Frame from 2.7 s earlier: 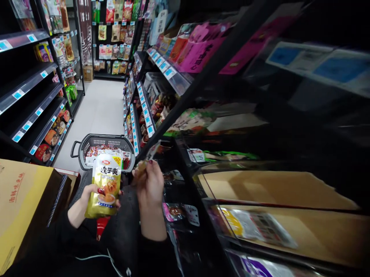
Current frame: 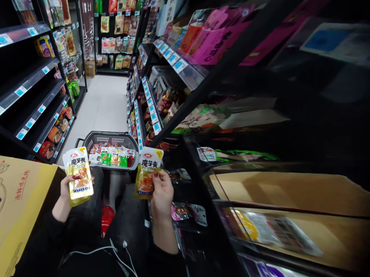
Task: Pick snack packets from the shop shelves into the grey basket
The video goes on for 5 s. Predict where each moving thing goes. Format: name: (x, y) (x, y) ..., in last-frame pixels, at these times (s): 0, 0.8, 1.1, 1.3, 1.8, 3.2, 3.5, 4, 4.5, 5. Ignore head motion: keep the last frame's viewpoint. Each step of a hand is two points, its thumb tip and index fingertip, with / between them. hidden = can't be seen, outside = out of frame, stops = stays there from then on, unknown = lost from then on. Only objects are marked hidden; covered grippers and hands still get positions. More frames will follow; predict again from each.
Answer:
bunch of yellow snack packets: (79, 176) (93, 183) (104, 189) (105, 189) (88, 182) (103, 198) (94, 189) (89, 183) (89, 186) (100, 189)
yellow snack packet: (148, 173) (122, 158) hidden hidden hidden hidden hidden hidden hidden hidden
yellow snack packet: hidden hidden (108, 181) (129, 165) (160, 181) hidden hidden hidden hidden hidden
yellow snack packet: hidden hidden hidden hidden hidden (121, 175) (160, 183) (141, 172) (130, 159) hidden
left hand: (75, 179)/(87, 167) (91, 186)/(100, 181) (106, 188)/(111, 180) (108, 188)/(116, 183) (89, 179)/(98, 174) (106, 192)/(114, 186) (95, 185)/(107, 180) (89, 181)/(100, 169) (90, 184)/(96, 171) (105, 184)/(103, 175)
right hand: (154, 174)/(153, 176) (115, 173)/(116, 174) (114, 175)/(117, 179) (134, 164)/(135, 168) (150, 169)/(145, 171) (129, 163)/(128, 168) (155, 168)/(151, 171) (150, 169)/(150, 167) (137, 154)/(139, 157) (109, 178)/(111, 181)

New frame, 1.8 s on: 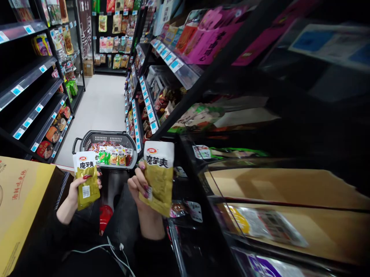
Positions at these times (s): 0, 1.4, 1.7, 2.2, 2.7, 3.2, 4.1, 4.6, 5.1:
bunch of yellow snack packets: (87, 180) (101, 196) (92, 187) (88, 182) (87, 185) (98, 187) (89, 180) (88, 179) (87, 182)
yellow snack packet: hidden (120, 173) (158, 180) (139, 170) (128, 157) hidden hidden hidden hidden
yellow snack packet: hidden hidden hidden hidden hidden (104, 183) (156, 183) (141, 171) (138, 164)
left hand: (87, 178)/(96, 173) (104, 190)/(112, 184) (93, 183)/(105, 178) (87, 179)/(98, 167) (89, 183)/(94, 170) (103, 182)/(102, 174) (92, 180)/(97, 164) (90, 178)/(97, 168) (90, 180)/(93, 169)
right hand: (148, 166)/(142, 169) (127, 161)/(126, 166) (152, 165)/(148, 169) (148, 167)/(147, 165) (135, 153)/(137, 155) (107, 176)/(109, 179) (148, 166)/(140, 174) (150, 168)/(151, 166) (145, 165)/(146, 164)

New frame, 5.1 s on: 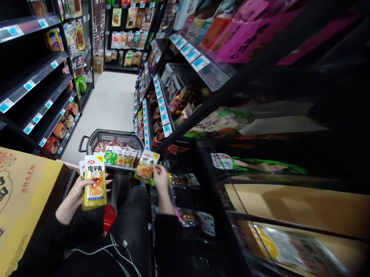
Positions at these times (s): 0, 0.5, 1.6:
yellow snack packet: (146, 166) (135, 159) hidden
left hand: (97, 181)/(100, 169) (101, 182)/(103, 173) (92, 171)/(98, 165)
right hand: (154, 168)/(155, 167) (142, 170)/(140, 171) (161, 170)/(152, 176)

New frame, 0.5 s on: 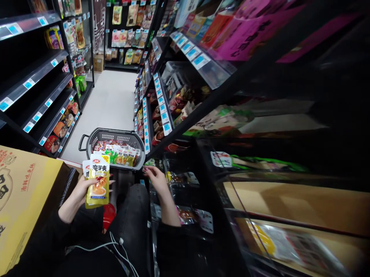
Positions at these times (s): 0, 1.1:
bunch of yellow snack packets: (98, 181) (89, 180)
left hand: (101, 180)/(103, 171) (92, 169)/(98, 163)
right hand: (142, 169)/(140, 169) (161, 168)/(152, 174)

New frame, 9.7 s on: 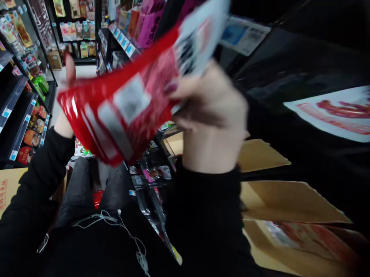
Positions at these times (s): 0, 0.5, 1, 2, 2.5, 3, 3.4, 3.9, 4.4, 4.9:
bunch of red snack packets: hidden (94, 203) (90, 194) (94, 174) (94, 174) (91, 171) stops
red snack packet: hidden hidden hidden (95, 166) (101, 160) (109, 167) (124, 168) (125, 160) (99, 150) (99, 150)

